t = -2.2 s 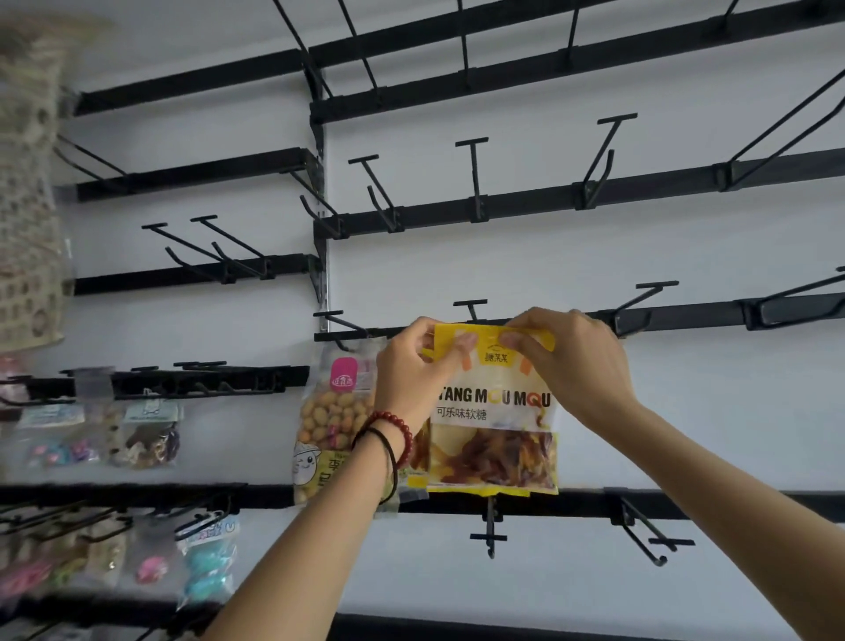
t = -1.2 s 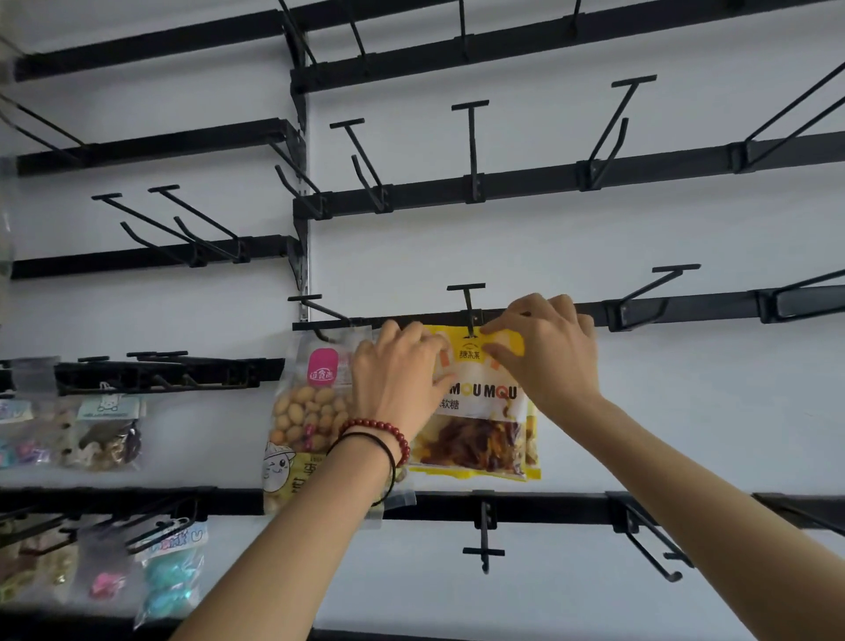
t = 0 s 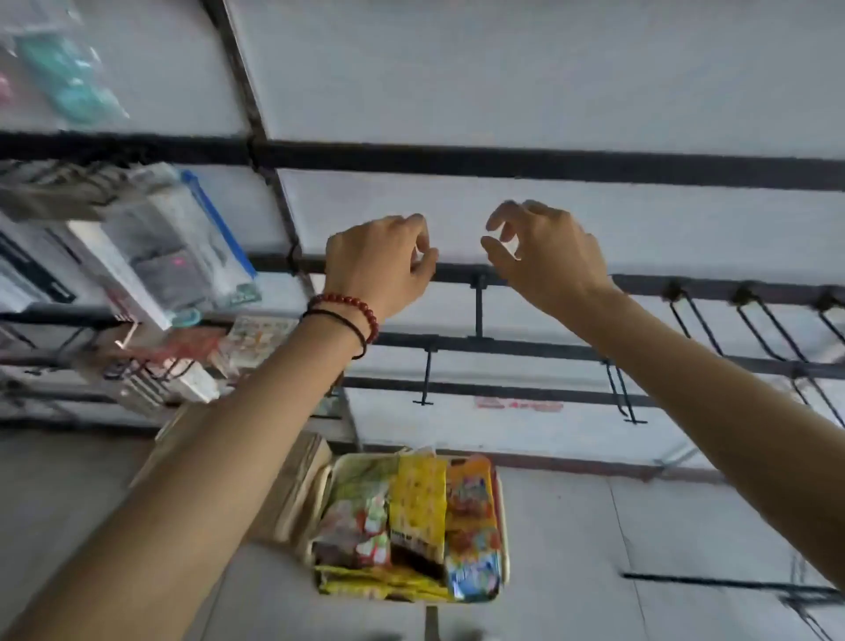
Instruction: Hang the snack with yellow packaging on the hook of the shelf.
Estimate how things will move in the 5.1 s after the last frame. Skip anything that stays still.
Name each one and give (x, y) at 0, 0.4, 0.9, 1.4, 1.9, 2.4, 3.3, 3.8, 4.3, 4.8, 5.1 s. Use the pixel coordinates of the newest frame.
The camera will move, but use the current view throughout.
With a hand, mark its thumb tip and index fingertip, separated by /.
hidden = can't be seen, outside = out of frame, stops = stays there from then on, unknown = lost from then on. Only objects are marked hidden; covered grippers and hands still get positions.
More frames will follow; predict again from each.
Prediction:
yellow cola gummy packet: (417, 526) (417, 526) (417, 526) (417, 526) (414, 507) (447, 481) (568, 348) hidden hidden hidden hidden
yellow cola gummy packet: hidden hidden hidden hidden (421, 549) (403, 486) (416, 335) outside hidden outside outside
left hand: (438, 240)/(424, 240) (406, 436)/(400, 439) (384, 519)/(380, 515) (401, 527)/(407, 504) (415, 538)/(412, 531) (396, 480)/(390, 476) (416, 220)/(410, 216) outside unknown
right hand: (488, 229)/(492, 220) (463, 385)/(469, 360) (432, 505)/(435, 499) (423, 505)/(423, 490) (425, 503)/(428, 503) (454, 460)/(449, 456) (598, 215)/(596, 197) outside unknown

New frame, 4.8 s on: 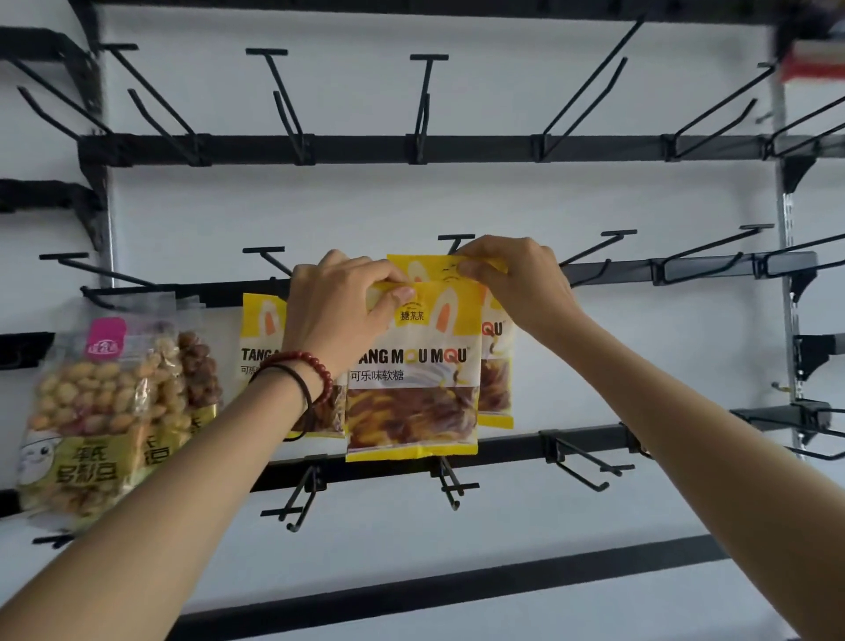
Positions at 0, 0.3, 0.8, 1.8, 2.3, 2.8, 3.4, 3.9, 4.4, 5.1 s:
yellow cola gummy packet: (492, 344) (497, 363) (465, 370) (392, 387) (392, 387) (392, 387) hidden hidden hidden hidden
yellow cola gummy packet: (413, 370) (414, 373) (441, 368) (462, 357) (442, 358) (459, 349) stops
left hand: (415, 281)/(408, 282) (416, 282)/(411, 280) (444, 277)/(432, 280) (445, 275)/(445, 274) (428, 303)/(429, 279) (377, 396)/(363, 401) outside outside outside outside
right hand: (463, 257)/(451, 253) (463, 265)/(451, 269) (470, 288)/(479, 284) (486, 274)/(496, 264) (480, 323)/(489, 287) (412, 396)/(416, 382) outside outside outside outside

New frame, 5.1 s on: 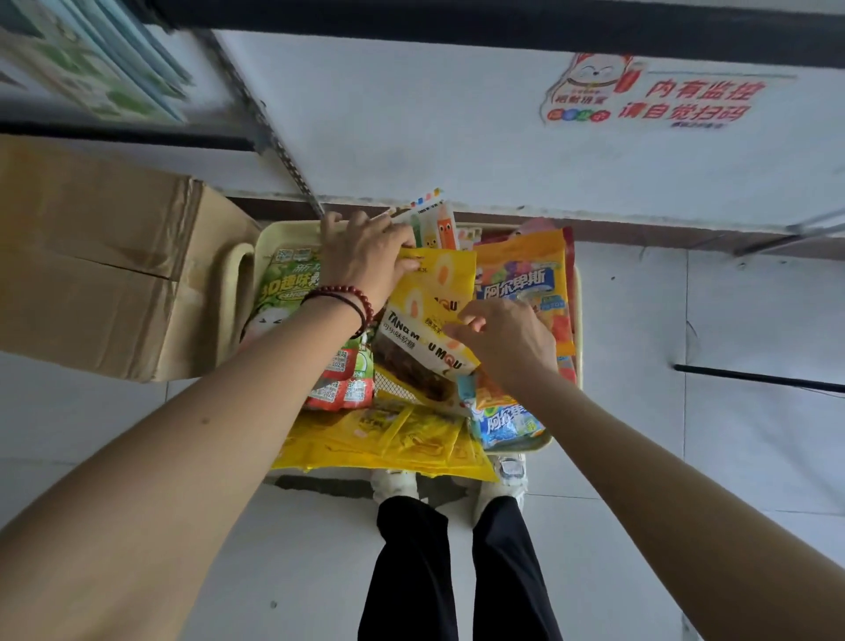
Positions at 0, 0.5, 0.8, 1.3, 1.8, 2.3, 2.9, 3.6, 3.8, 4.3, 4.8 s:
yellow cola gummy packet: (425, 346) (450, 361) hidden hidden hidden hidden hidden hidden hidden hidden hidden
left hand: (419, 255)/(406, 240) (412, 243)/(391, 213) unknown
right hand: (442, 320)/(454, 316) (479, 319)/(472, 307) unknown

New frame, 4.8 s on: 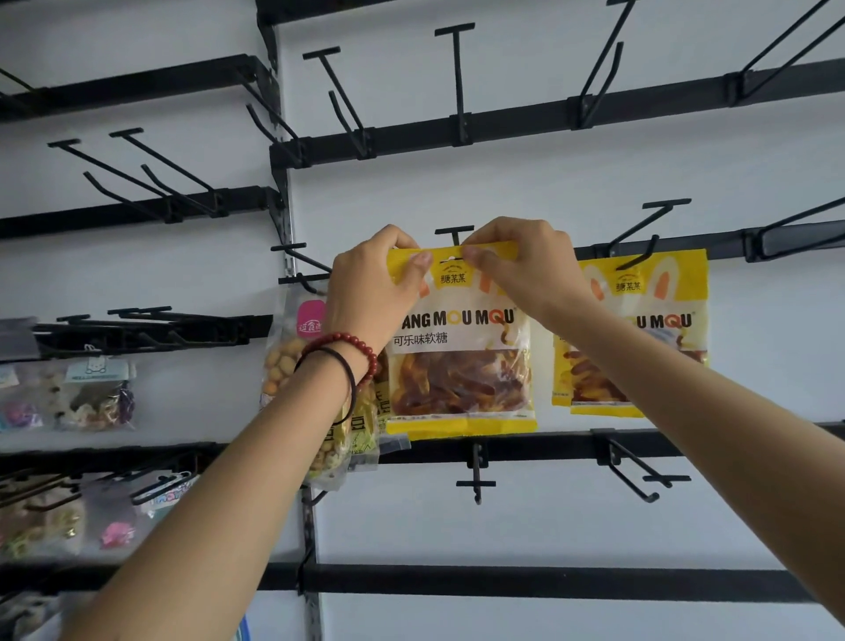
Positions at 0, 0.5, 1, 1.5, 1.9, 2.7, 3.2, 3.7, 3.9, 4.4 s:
left hand: (425, 246)/(417, 254) (442, 276)/(431, 267) (433, 308)/(427, 271) (443, 574)/(427, 565) outside outside outside outside outside outside
right hand: (467, 241)/(463, 242) (477, 272)/(478, 257) (482, 316)/(482, 262) (519, 506)/(520, 485) outside outside outside outside outside outside

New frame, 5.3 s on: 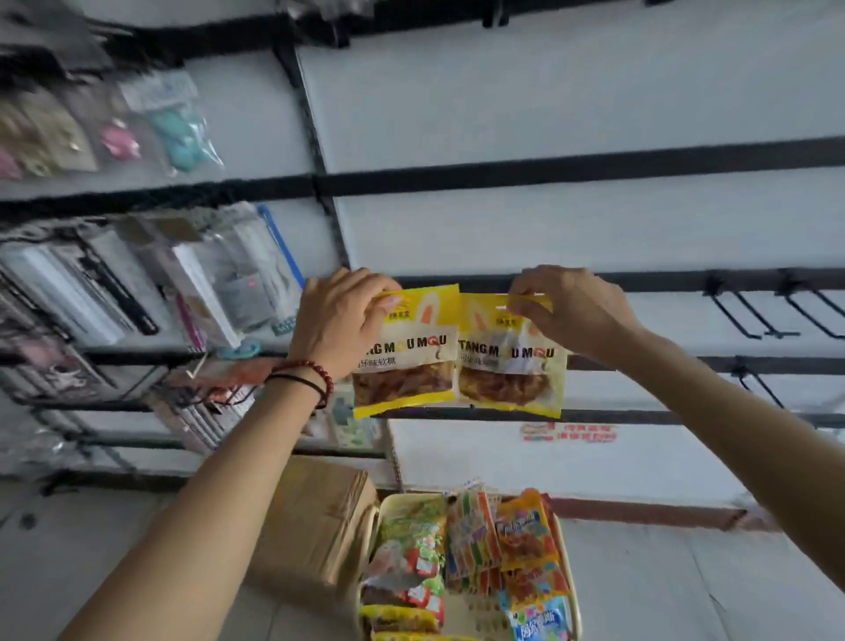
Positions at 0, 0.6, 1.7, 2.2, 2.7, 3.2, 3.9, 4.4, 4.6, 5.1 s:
yellow cola gummy packet: (512, 357) (710, 5) outside outside outside outside outside hidden hidden hidden
yellow cola gummy packet: (405, 350) (490, 45) outside outside outside outside outside stops
left hand: (394, 296)/(396, 297) outside outside outside outside outside outside outside (456, 216)/(448, 221) (393, 485)/(387, 481)
right hand: (509, 296)/(508, 294) outside outside outside outside outside outside outside (507, 234)/(509, 218) (478, 485)/(480, 470)

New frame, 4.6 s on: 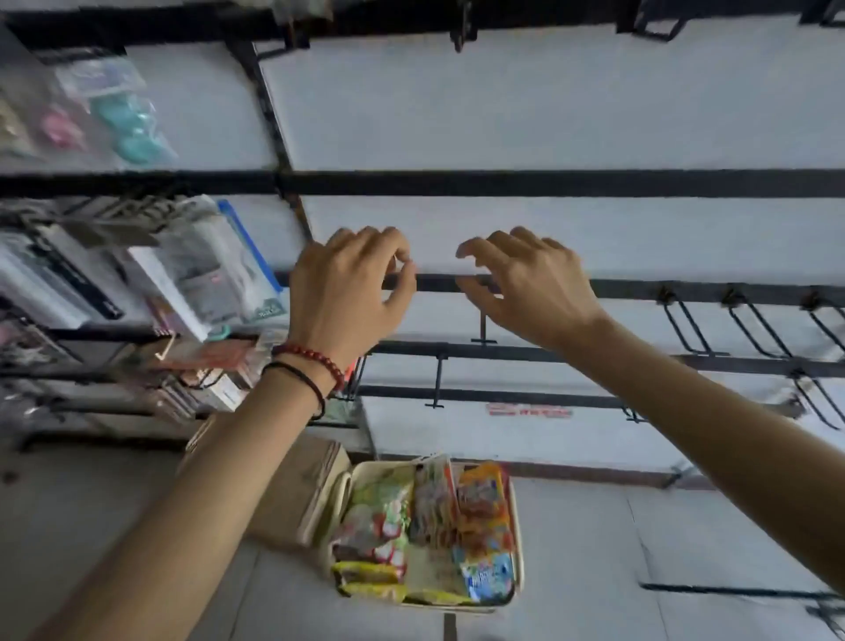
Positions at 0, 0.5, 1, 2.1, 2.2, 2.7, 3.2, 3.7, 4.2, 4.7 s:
yellow cola gummy packet: (433, 599) (433, 599) (433, 599) (432, 554) (438, 542) (430, 483) (466, 366) (538, 232) outside outside
yellow bear gummy packet: (368, 571) (368, 571) (368, 571) (366, 538) (365, 531) (355, 464) (355, 355) (387, 199) outside outside
left hand: (409, 261)/(403, 262) (357, 477)/(352, 473) (364, 541)/(364, 533) (349, 539)/(350, 537) (348, 528)/(349, 527) (349, 440)/(345, 439) (351, 298)/(347, 291) (371, 80)/(372, 81) outside outside
right hand: (461, 273)/(465, 254) (434, 481)/(438, 465) (413, 555)/(424, 539) (441, 548)/(440, 539) (443, 540)/(442, 529) (438, 464)/(443, 452) (488, 329)/(490, 329) (596, 122)/(588, 127) outside outside

